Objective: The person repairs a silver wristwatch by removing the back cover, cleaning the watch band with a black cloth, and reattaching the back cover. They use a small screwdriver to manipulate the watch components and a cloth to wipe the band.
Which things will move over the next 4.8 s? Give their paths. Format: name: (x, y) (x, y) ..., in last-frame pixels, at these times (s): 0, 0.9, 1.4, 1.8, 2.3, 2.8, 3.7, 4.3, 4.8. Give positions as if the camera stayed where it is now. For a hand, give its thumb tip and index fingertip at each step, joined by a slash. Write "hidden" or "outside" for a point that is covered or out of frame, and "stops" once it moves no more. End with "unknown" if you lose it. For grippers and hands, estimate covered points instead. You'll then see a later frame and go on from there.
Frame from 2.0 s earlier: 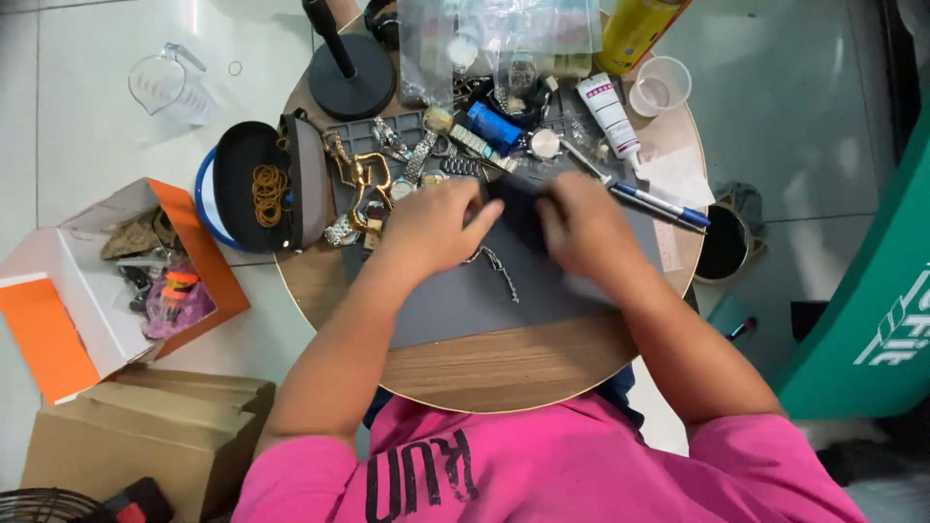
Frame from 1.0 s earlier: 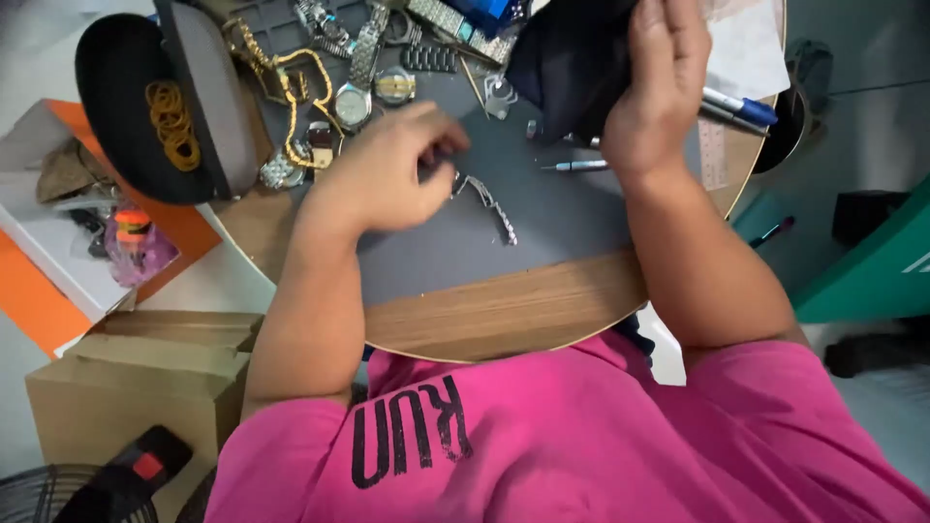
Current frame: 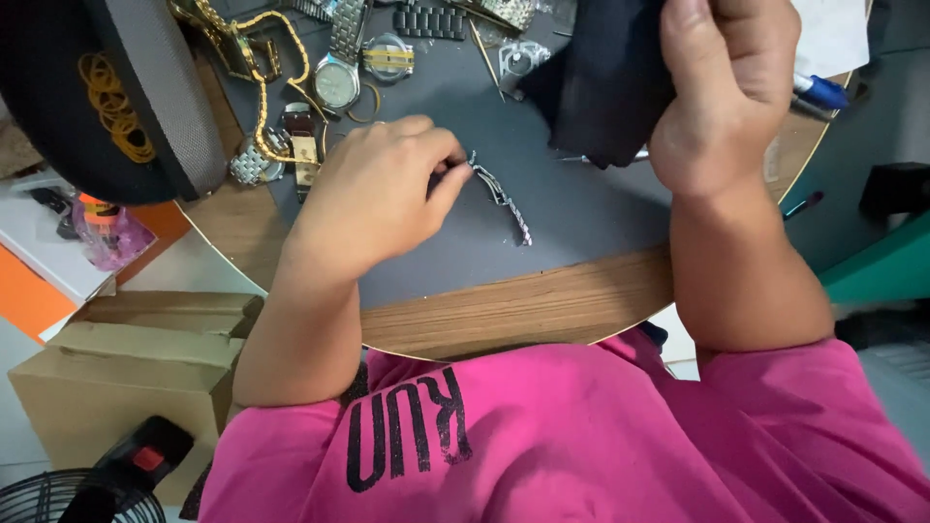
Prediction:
black cleaning cloth: (607, 87) (654, 223) (573, 227) (567, 176) (571, 175) (555, 156) (555, 153) (557, 215) (552, 208)
silver wristwatch with link band: (487, 186) (492, 175) (494, 179) (497, 164) (494, 140) (488, 134) (486, 130) (475, 135) (491, 115)
left hand: (462, 168)/(451, 171) (487, 157)/(501, 152) (481, 186)/(485, 170) (468, 176)/(491, 158) (481, 160)/(491, 157) (480, 166)/(496, 114) (506, 177)/(501, 106) (497, 173)/(501, 111) (491, 153)/(485, 88)
right hand: (689, 5)/outside (766, 203)/(766, 168) (548, 159)/(553, 135) (530, 178)/(541, 160) (538, 176)/(540, 159) (505, 162)/(525, 137) (508, 140)/(538, 124) (511, 136)/(537, 115) (524, 112)/(534, 105)

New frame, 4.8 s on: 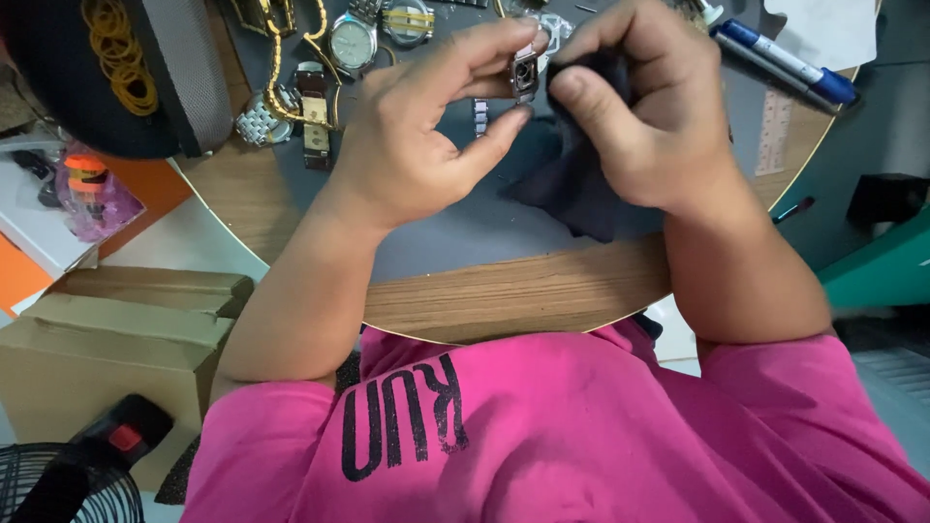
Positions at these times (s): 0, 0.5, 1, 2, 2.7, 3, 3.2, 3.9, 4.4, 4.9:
black cleaning cloth: (578, 171) (593, 185) (591, 186) (583, 173) (588, 185) (594, 196) (594, 189) (593, 203) (604, 216) (608, 199)
silver wristwatch with link band: (522, 76) (526, 90) (529, 89) (530, 92) (506, 127) (513, 131) (528, 155) (515, 163) (499, 189) (515, 146)
left hand: (521, 111)/(527, 35) (525, 122)/(535, 50) (519, 122)/(540, 56) (518, 129)/(543, 52) (520, 136)/(530, 31) (515, 153)/(548, 60) (526, 168)/(548, 80) (515, 169)/(551, 119) (482, 197)/(535, 203) (470, 187)/(501, 178)
right hand: (560, 68)/(567, 65) (549, 79)/(576, 77) (547, 94)/(585, 97) (528, 113)/(557, 98) (526, 109)/(565, 98) (526, 138)/(562, 126) (527, 109)/(578, 102) (528, 121)/(573, 118) (519, 143)/(568, 135) (538, 97)/(574, 100)

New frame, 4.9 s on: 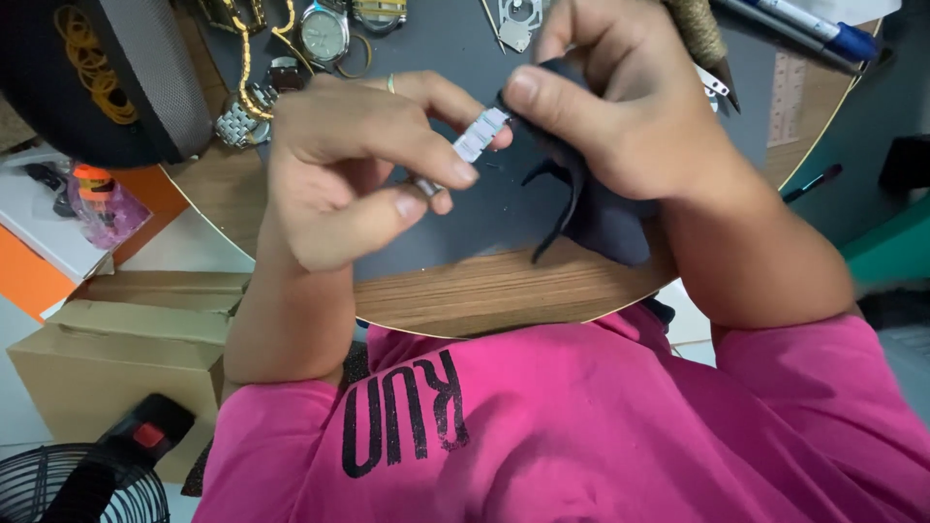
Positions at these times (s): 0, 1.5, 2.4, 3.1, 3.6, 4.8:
black cleaning cloth: (589, 189) (560, 133) (561, 143) (578, 122) (590, 104) (589, 108)
silver wristwatch with link band: (474, 141) (463, 139) (459, 137) (474, 110) (469, 104) (476, 100)
left hand: (431, 187)/(461, 177) (404, 174)/(428, 162) (403, 158)/(418, 158) (502, 137)/(490, 90) (509, 114)/(499, 84) (501, 106)/(493, 82)
right hand: (506, 83)/(547, 83) (487, 159)/(489, 139) (486, 145)/(494, 133) (520, 107)/(512, 98) (532, 93)/(535, 66) (537, 93)/(528, 72)

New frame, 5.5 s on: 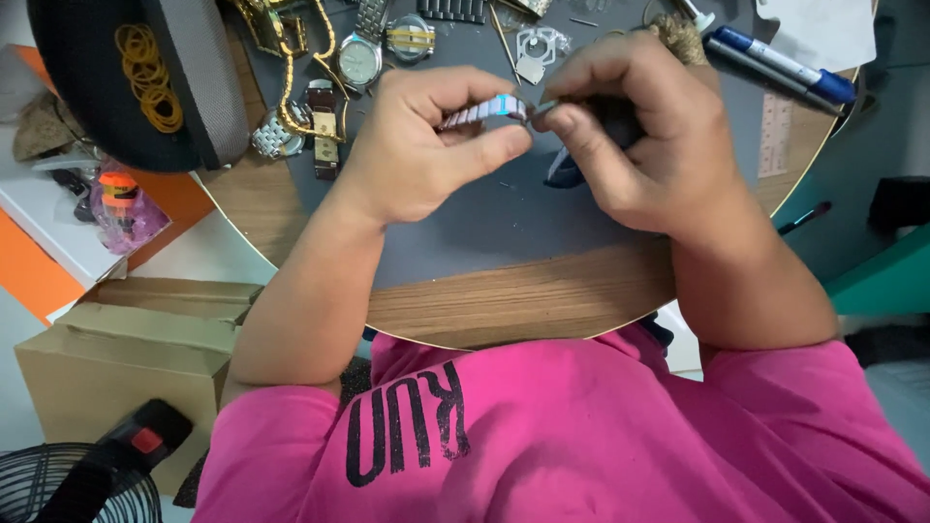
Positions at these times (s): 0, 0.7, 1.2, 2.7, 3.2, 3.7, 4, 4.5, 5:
black cleaning cloth: (610, 128) (623, 121) (599, 161) hidden hidden hidden (601, 123) (606, 161) (591, 156)
silver wristwatch with link band: (497, 109) (519, 111) (522, 133) (539, 116) (541, 126) (545, 162) (547, 166) (541, 124) (513, 124)
left hand: (525, 137)/(520, 120) (519, 135)/(547, 114) (517, 132)/(512, 164) (526, 129)/(534, 105) (526, 142)/(533, 112) (531, 169)/(528, 120) (533, 176)/(530, 126) (528, 139)/(540, 124) (509, 105)/(555, 127)
right hand: (551, 108)/(558, 93) (567, 104)/(567, 90) (539, 138)/(534, 139) (540, 142)/(550, 120) (550, 141)/(556, 124) (532, 199)/(554, 159) (529, 201)/(553, 163) (551, 163)/(554, 130) (579, 31)/(610, 94)

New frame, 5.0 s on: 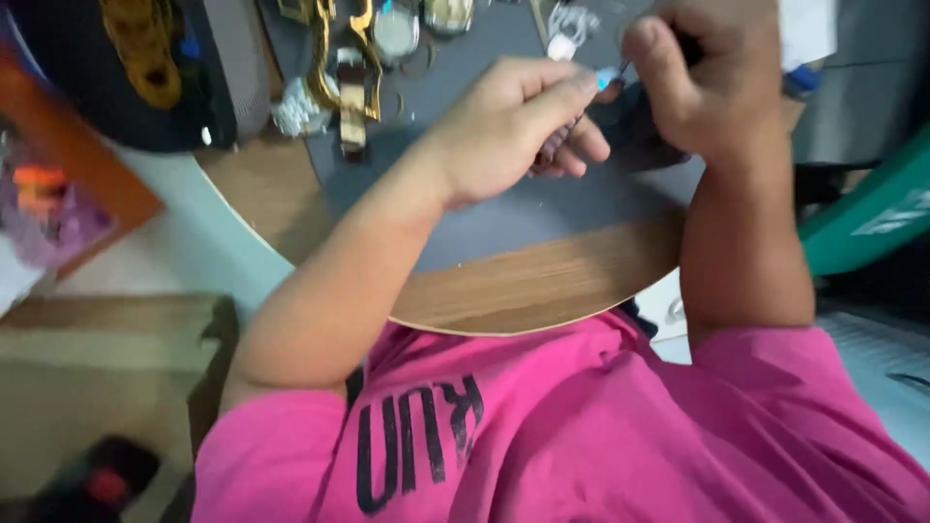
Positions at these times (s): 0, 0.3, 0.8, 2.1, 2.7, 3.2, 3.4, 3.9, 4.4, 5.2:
black cleaning cloth: (647, 131) (670, 87) (668, 205) (691, 140) (690, 113) (659, 154) (645, 158) (670, 130) (642, 182) (775, 135)
silver wristwatch with link band: (584, 102) (603, 95) (587, 102) (607, 90) (586, 123) (591, 114) (594, 109) (546, 97) (570, 126) (638, 110)
left hand: (592, 81)/(617, 104) (597, 105)/(602, 141) (588, 115)/(554, 159) (593, 110)/(579, 116) (573, 132)/(558, 146) (564, 106)/(545, 136) (568, 100)/(542, 133) (524, 83)/(503, 123) (549, 97)/(533, 134) (571, 104)/(591, 90)
right hand: (642, 13)/(661, 73) (622, 54)/(614, 60) (675, 82)/(697, 49) (716, 93)/(694, 82) (653, 123)/(648, 110) (678, 116)/(673, 98) (639, 123)/(626, 103) (699, 108)/(678, 102) (645, 143)/(639, 133) (745, 127)/(728, 142)

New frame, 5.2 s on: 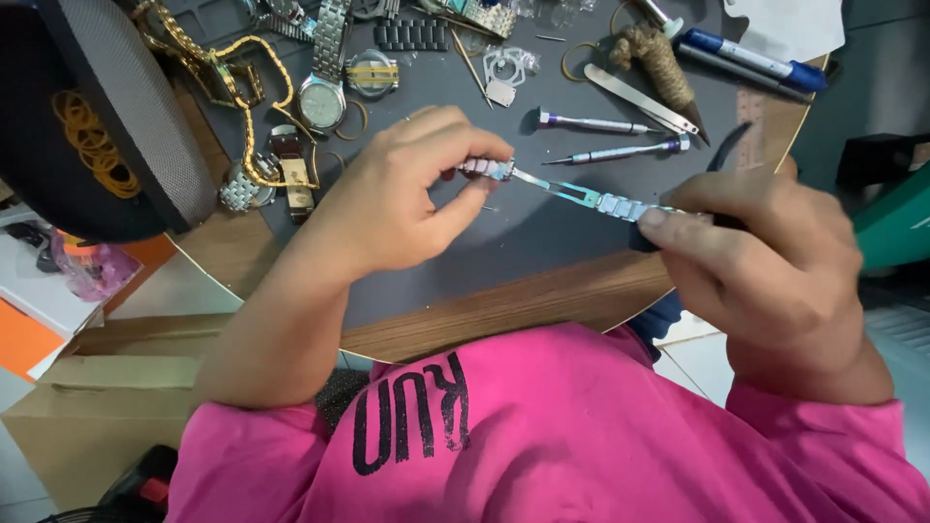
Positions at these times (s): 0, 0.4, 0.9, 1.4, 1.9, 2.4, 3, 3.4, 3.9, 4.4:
black cleaning cloth: (697, 218) (627, 208) (697, 200) (474, 215) (522, 203) (547, 232) (568, 228) (554, 231) (576, 232) (563, 228)
silver wristwatch with link band: (552, 186) (527, 180) (517, 183) (523, 180) (485, 213) (482, 201) (475, 173) (464, 176) (504, 178) (490, 189)
left hand: (485, 178)/(503, 164) (485, 187)/(472, 178) (466, 201)/(516, 129) (445, 222)/(526, 119) (461, 220)/(518, 115) (479, 206)/(528, 113) (444, 158)/(489, 101) (491, 181)/(480, 195) (479, 163)/(481, 184) (506, 193)/(500, 200)
right hand: (668, 205)/(647, 224) (645, 194)/(631, 202) (646, 182)/(661, 160) (482, 228)/(482, 223) (508, 202)/(515, 192) (503, 215)/(508, 175) (514, 188)/(527, 190) (512, 198)/(522, 193) (541, 202)/(527, 196) (525, 196)/(516, 190)

